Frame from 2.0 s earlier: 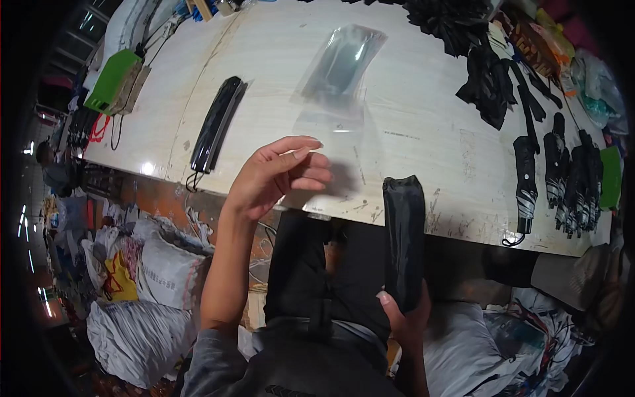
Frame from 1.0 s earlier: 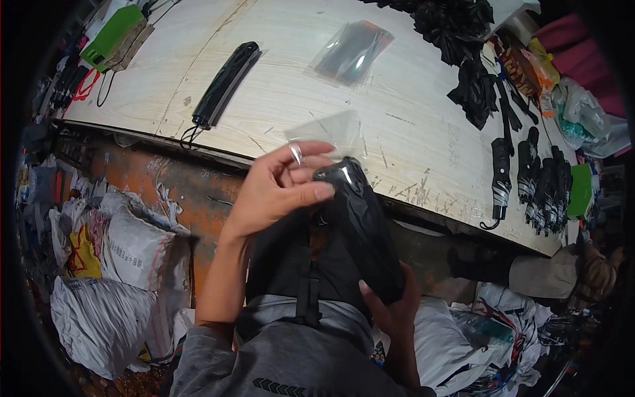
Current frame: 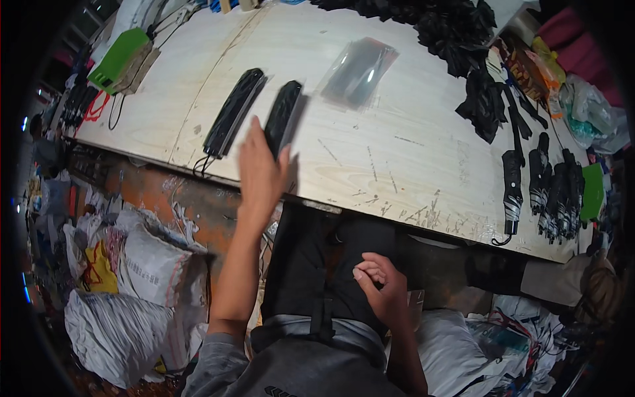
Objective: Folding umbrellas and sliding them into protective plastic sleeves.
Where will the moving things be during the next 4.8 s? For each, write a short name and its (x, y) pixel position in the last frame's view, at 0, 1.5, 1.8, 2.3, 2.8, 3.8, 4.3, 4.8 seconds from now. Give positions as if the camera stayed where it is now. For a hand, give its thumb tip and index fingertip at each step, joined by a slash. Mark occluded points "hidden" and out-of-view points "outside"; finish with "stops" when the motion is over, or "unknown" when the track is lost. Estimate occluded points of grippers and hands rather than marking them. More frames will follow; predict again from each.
folded umbrella in black cover: (282, 124) (260, 99) stops
clear plastic sleeve: (284, 119) (262, 96) stops
black fabric umbrella cover: hidden (482, 112) (483, 118) (372, 193) (328, 186) (335, 159) (320, 169) (256, 183)
black and silver folded umbrella: (512, 191) (512, 191) (512, 191) (512, 191) (512, 191) (378, 248) (369, 254) (387, 241)
left hand: (286, 146)/(261, 124) (375, 212)/(380, 204) (377, 214)/(382, 209) (381, 213)/(384, 218) (358, 228)/(360, 216) (323, 181)/(323, 172) (340, 245)/(349, 216) (274, 218)/(273, 210)
right hand: (357, 274)/(364, 255) (477, 127)/(477, 132) (489, 130)/(487, 129) (410, 222)/(415, 210) (491, 211)/(510, 207) (384, 307)/(408, 284) (380, 337)/(368, 325) (382, 284)/(378, 286)

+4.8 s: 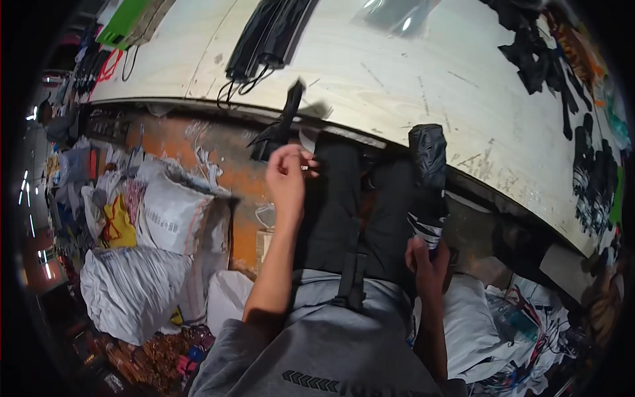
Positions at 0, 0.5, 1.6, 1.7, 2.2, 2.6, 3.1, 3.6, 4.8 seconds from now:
black fabric umbrella cover: (281, 124) hidden (299, 177) (299, 177) (299, 177) (299, 177) (299, 177) (298, 174) (221, 151)
black and silver folded umbrella: (428, 189) (409, 163) (272, 58) (260, 72) (197, 87) hidden hidden hidden (167, 82)
left hand: (301, 154)/(299, 147) (282, 130)/(321, 126) (270, 236)/(272, 244) (271, 237)/(272, 245) (272, 238)/(275, 245) (293, 201)/(297, 205) (334, 182)/(332, 194) (325, 177)/(329, 182) (259, 153)/(257, 159)
right hand: (419, 238)/(413, 240) (406, 223)/(403, 223) (300, 135)/(307, 116) (291, 140)/(295, 119) (193, 103)/(192, 91) (185, 72)/(184, 65) unknown

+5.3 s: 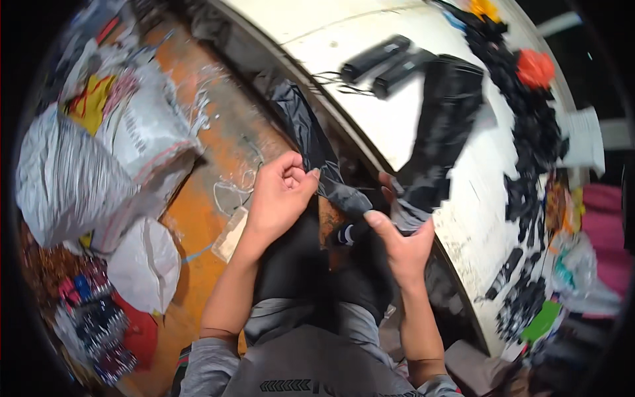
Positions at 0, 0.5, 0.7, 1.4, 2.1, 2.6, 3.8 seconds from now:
black fabric umbrella cover: (316, 151) (468, 236) (475, 231) (488, 198) (503, 220) (487, 203) (438, 222)
black and silver folded umbrella: (439, 139) (474, 218) (476, 222) (410, 249) (413, 262) (418, 227) (399, 221)
left hand: (313, 175)/(306, 176) (408, 242)/(407, 243) (418, 236)/(417, 239) (458, 174)/(455, 177) (435, 247)/(449, 208) (420, 255)/(445, 224) (408, 211)/(415, 212)
right hand: (374, 212)/(393, 185) (428, 248)/(436, 246) (436, 247)/(443, 247) (394, 307)/(415, 294) (391, 323)/(392, 302) (406, 301)/(385, 296) (379, 298)/(388, 284)

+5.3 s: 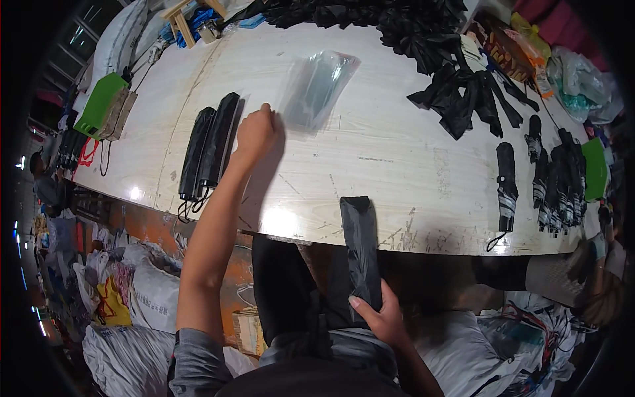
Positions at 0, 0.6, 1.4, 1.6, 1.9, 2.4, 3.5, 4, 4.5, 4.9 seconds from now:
black fabric umbrella cover: (362, 248) (374, 239) (384, 292) (337, 305) (338, 297) (338, 295) (321, 275) (306, 278) (244, 296) (224, 352)
black and silver folded umbrella: (363, 253) (374, 245) (385, 296) (341, 309) (342, 300) (342, 298) (324, 280) (309, 282) (249, 299) (229, 356)
clear plastic sleeve: (301, 94) (304, 164) (272, 208) (265, 239) (278, 243) (278, 252) (242, 247) (216, 267) (157, 325) (154, 359)
left hand: (275, 115)/(265, 121) (259, 166)/(265, 161) (250, 225)/(265, 203) (249, 232)/(265, 213) (261, 242)/(272, 222) (283, 276)/(279, 234) (264, 278)/(262, 246) (239, 285)/(242, 263) (181, 337)/(168, 312) (176, 373)/(159, 349)
right hand: (358, 302)/(358, 287) (350, 282)/(348, 278) (373, 349)/(387, 324) (365, 352)/(377, 325) (365, 344)/(378, 316) (362, 342)/(371, 317) (336, 321)/(347, 291) (329, 324)/(339, 292) (293, 327)/(292, 304) (295, 367)/(285, 364)

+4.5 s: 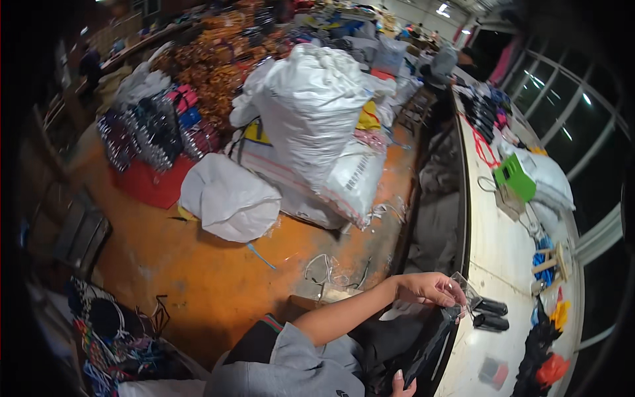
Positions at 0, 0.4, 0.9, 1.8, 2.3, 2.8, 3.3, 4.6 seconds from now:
black fabric umbrella cover: (433, 345) (428, 337) (447, 346) (409, 361) (456, 335) (483, 272) (487, 285) (487, 285)
black and silver folded umbrella: (431, 348) (425, 340) (443, 350) (406, 363) (454, 336) (481, 272) (486, 284) (486, 284)
clear plastic sleeve: (462, 292) (460, 286) (487, 287) (439, 326) (466, 333) (487, 274) (490, 287) (490, 287)
black fabric umbrella cover: hidden hidden hidden hidden hidden hidden outside (437, 390)
left hand: (449, 309)/(463, 303) (441, 302)/(460, 295) (455, 334)/(463, 326) (440, 348)/(442, 351) (438, 353)/(444, 335) (476, 277)/(485, 265) (469, 356)/(471, 357) (439, 391)/(438, 391)
right hand: (397, 372)/(399, 365) (392, 383)/(380, 369) (416, 378)/(405, 370) outside/(398, 383) (380, 379)/(391, 374) (401, 396)/(407, 393) outside outside

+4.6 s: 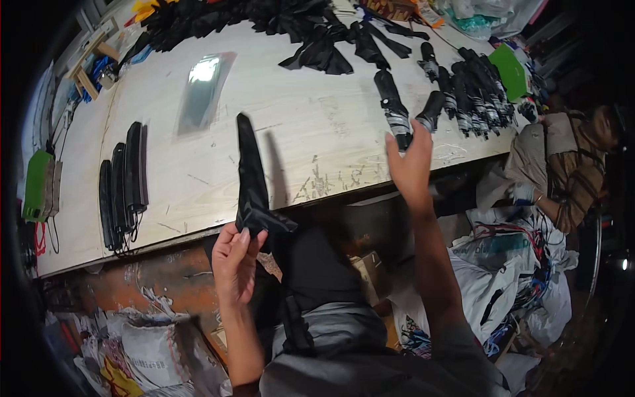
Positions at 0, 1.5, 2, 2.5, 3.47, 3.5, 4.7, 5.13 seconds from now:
black fabric umbrella cover: (252, 184) (248, 166) (208, 230) (224, 227) (280, 209) (283, 209) (300, 206) (317, 177)
black and silver folded umbrella: (394, 107) (298, 250) (255, 279) (237, 250) (276, 216) (279, 216) (296, 208) (308, 190)
clear plastic sleeve: hidden hidden hidden hidden hidden hidden (189, 104) (229, 155)
left hand: (244, 229)/(247, 223) (245, 248)/(239, 218) (238, 297)/(240, 233) (248, 262)/(249, 230) (234, 218)/(244, 216) (228, 212)/(238, 211) (169, 135)/(174, 134) (219, 192)/(224, 186)
right hand: (390, 139)/(410, 123) (333, 306)/(331, 276) (317, 321)/(300, 302) (295, 292)/(298, 259) (292, 267)/(287, 259) (296, 262)/(294, 257) (312, 249)/(314, 246) (318, 232)/(319, 238)

